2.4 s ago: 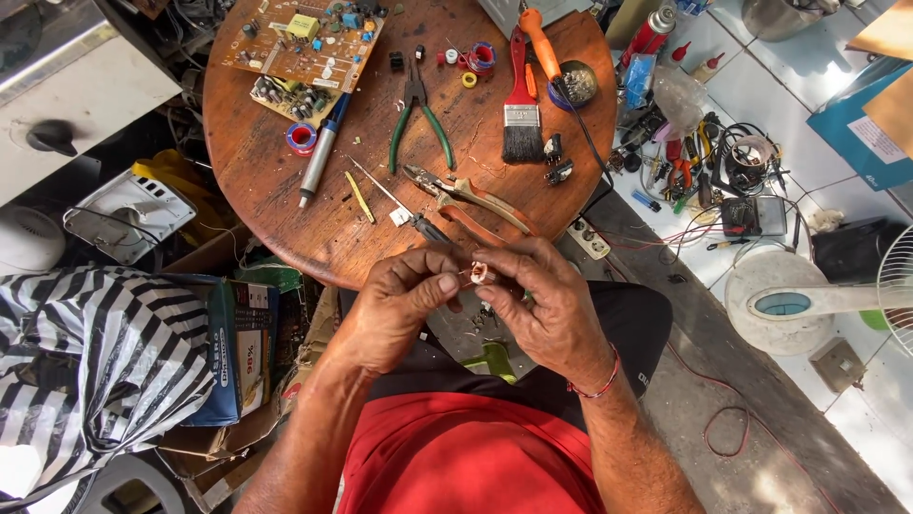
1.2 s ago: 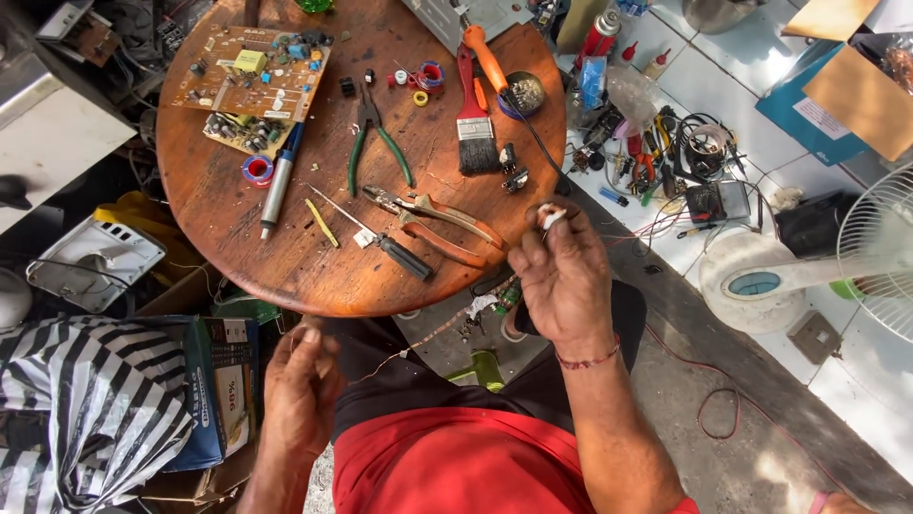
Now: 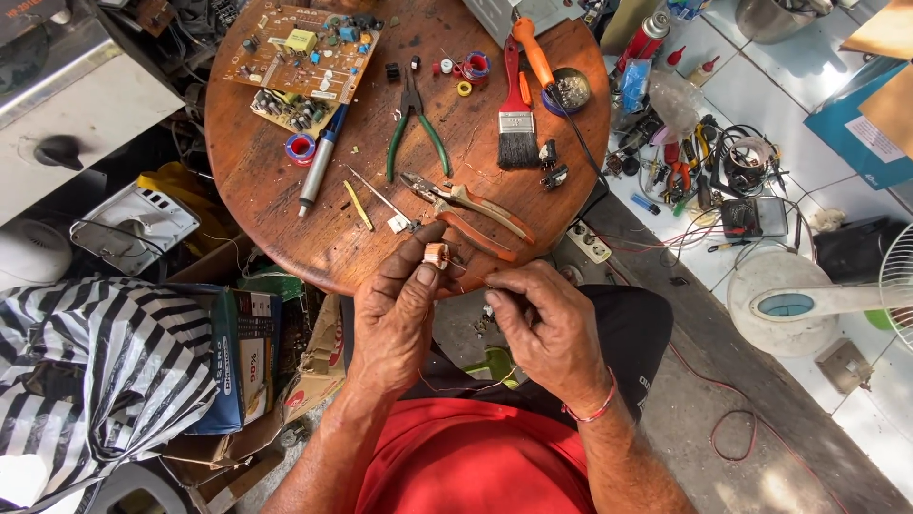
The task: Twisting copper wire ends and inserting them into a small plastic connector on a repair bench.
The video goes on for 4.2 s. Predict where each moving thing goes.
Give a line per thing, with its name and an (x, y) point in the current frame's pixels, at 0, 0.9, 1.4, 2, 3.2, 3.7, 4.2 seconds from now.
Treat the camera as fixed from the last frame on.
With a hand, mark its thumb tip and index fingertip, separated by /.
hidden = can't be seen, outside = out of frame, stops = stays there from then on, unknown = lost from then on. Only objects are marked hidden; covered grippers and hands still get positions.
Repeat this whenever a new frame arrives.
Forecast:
small white plastic connector with copper winding: (437, 256) (471, 297) (486, 273) (574, 234) (457, 263) (462, 283) (483, 296)
thin twisted copper wire: (478, 387) (480, 417) (455, 391) (241, 286) (479, 295) (489, 284) (464, 368)
left hand: (439, 262)/(441, 225) (478, 313)/(464, 288) (395, 286)/(430, 300) (119, 247)/(167, 275) (442, 270)/(451, 237) (469, 300)/(456, 273) (488, 310)/(470, 276)
right hand: (496, 289)/(488, 275) (469, 311)/(464, 275) (477, 288)/(482, 260) (564, 244)/(575, 225) (501, 298)/(498, 282) (522, 286)/(511, 279) (475, 306)/(476, 274)

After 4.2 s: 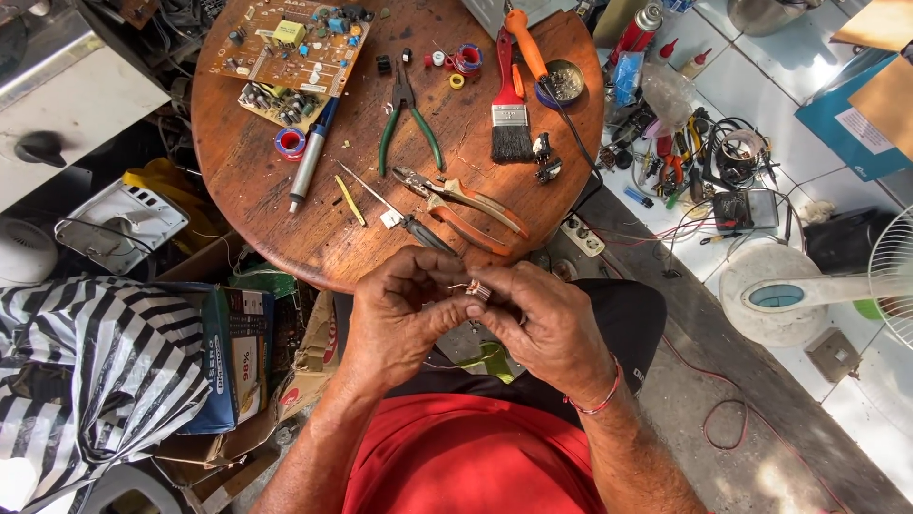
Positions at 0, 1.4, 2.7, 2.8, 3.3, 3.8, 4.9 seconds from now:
small white plastic connector with copper winding: (478, 291) (556, 238) (458, 275) (459, 278) (484, 298) (477, 311) (602, 236)
thin twisted copper wire: (459, 364) hidden (485, 280) (486, 282) (479, 396) (491, 417) (404, 365)
left hand: (483, 306)/(464, 271) (194, 279)/(182, 278) (456, 288)/(443, 266) (459, 295)/(450, 270) (489, 316)/(474, 267) (475, 311)/(471, 302) (234, 263)/(283, 252)
right hand: (469, 302)/(470, 270) (549, 255)/(548, 218) (514, 282)/(506, 272) (513, 284)/(508, 275) (491, 311)/(494, 270) (476, 312)/(466, 281) (600, 249)/(608, 228)

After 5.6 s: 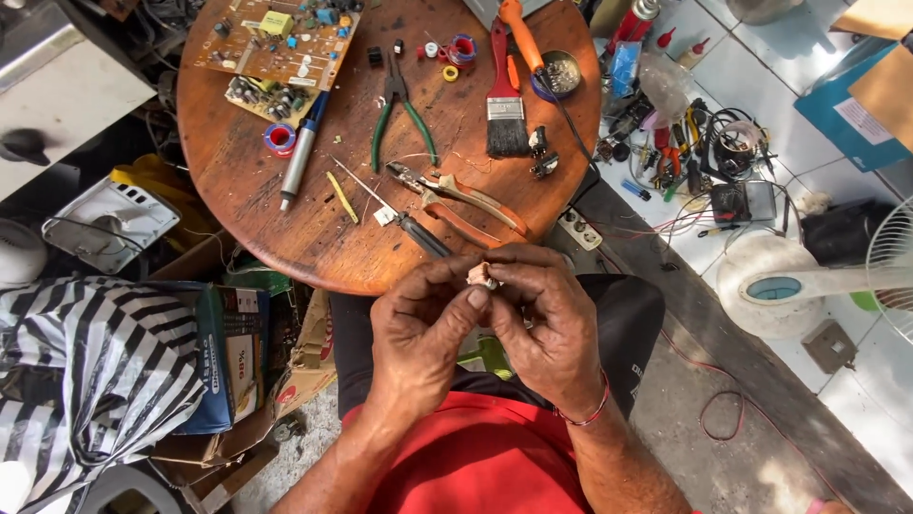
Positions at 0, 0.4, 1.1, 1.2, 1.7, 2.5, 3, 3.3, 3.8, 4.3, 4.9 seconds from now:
small white plastic connector with copper winding: (482, 276) (446, 270) (476, 303) (479, 298) (578, 216) (500, 266) (479, 270) (462, 271) (483, 291) (499, 272) (593, 238)
thin twisted copper wire: (498, 284) (481, 280) (454, 297) (458, 318) (321, 272) hidden hidden (491, 270) (458, 290) (459, 287) (227, 330)
left hand: (492, 293)/(484, 258) (442, 281)/(447, 249) (481, 309)/(469, 293) (464, 298)/(460, 298) (206, 237)/(245, 282) (504, 305)/(486, 261) (484, 281)/(471, 255) (463, 282)/(455, 259) (488, 311)/(465, 260) (426, 291)/(443, 305) (20, 293)/(58, 340)
right hand: (487, 297)/(496, 269) (515, 289)/(505, 278) (473, 307)/(462, 277) (470, 302)/(461, 272) (574, 223)/(575, 205) (493, 281)/(495, 240) (485, 288)/(483, 245) (529, 271)/(515, 263) (476, 303)/(474, 262) (494, 286)/(493, 255) (587, 249)/(593, 228)

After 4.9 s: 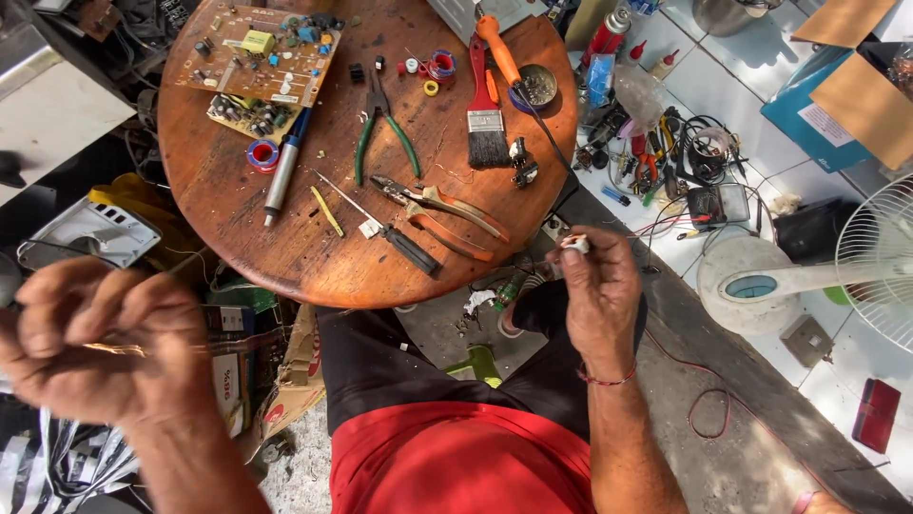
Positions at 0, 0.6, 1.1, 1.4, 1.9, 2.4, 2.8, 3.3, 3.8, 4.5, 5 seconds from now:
small white plastic connector with copper winding: (575, 244) (460, 297) (458, 286) (431, 275) (464, 303) (483, 295) (576, 260) (544, 262) (470, 285) (450, 296) (468, 311)
thin twisted copper wire: (214, 346) (391, 363) (320, 285) (471, 284) (481, 395) (462, 391) (264, 292) (535, 206) (331, 346) (474, 294) (451, 307)
left hand: outside/(39, 362) (379, 350)/(352, 310) (453, 303)/(449, 276) (429, 288)/(428, 259) (469, 320)/(456, 280) (384, 305)/(422, 313) (152, 263)/(190, 277) (93, 326)/(24, 323) (474, 306)/(461, 278) (455, 313)/(456, 278) (467, 322)/(460, 307)
right hand: (569, 255)/(575, 235) (465, 319)/(466, 287) (474, 304)/(471, 279) (506, 291)/(495, 283) (463, 328)/(462, 285) (476, 306)/(475, 273) (570, 269)/(569, 251) (542, 280)/(539, 241) (484, 302)/(478, 267) (503, 299)/(494, 293) (466, 319)/(454, 284)

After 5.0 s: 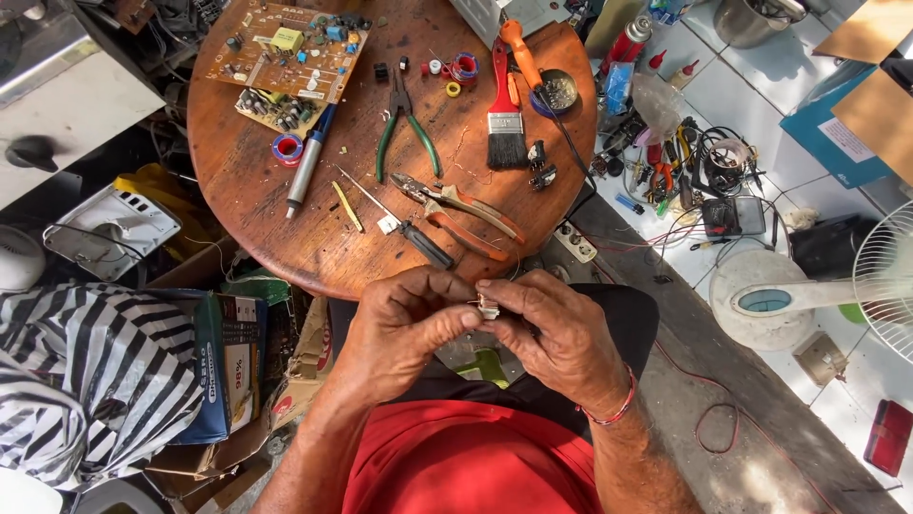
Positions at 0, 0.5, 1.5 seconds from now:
small white plastic connector with copper winding: (488, 307) (509, 276) (664, 192)
thin twisted copper wire: (471, 303) (473, 278) (347, 320)
left hand: (486, 317)/(479, 303) (458, 296)/(466, 288) (125, 286)/(135, 266)
right hand: (485, 314)/(476, 279) (506, 294)/(503, 266) (653, 208)/(660, 182)

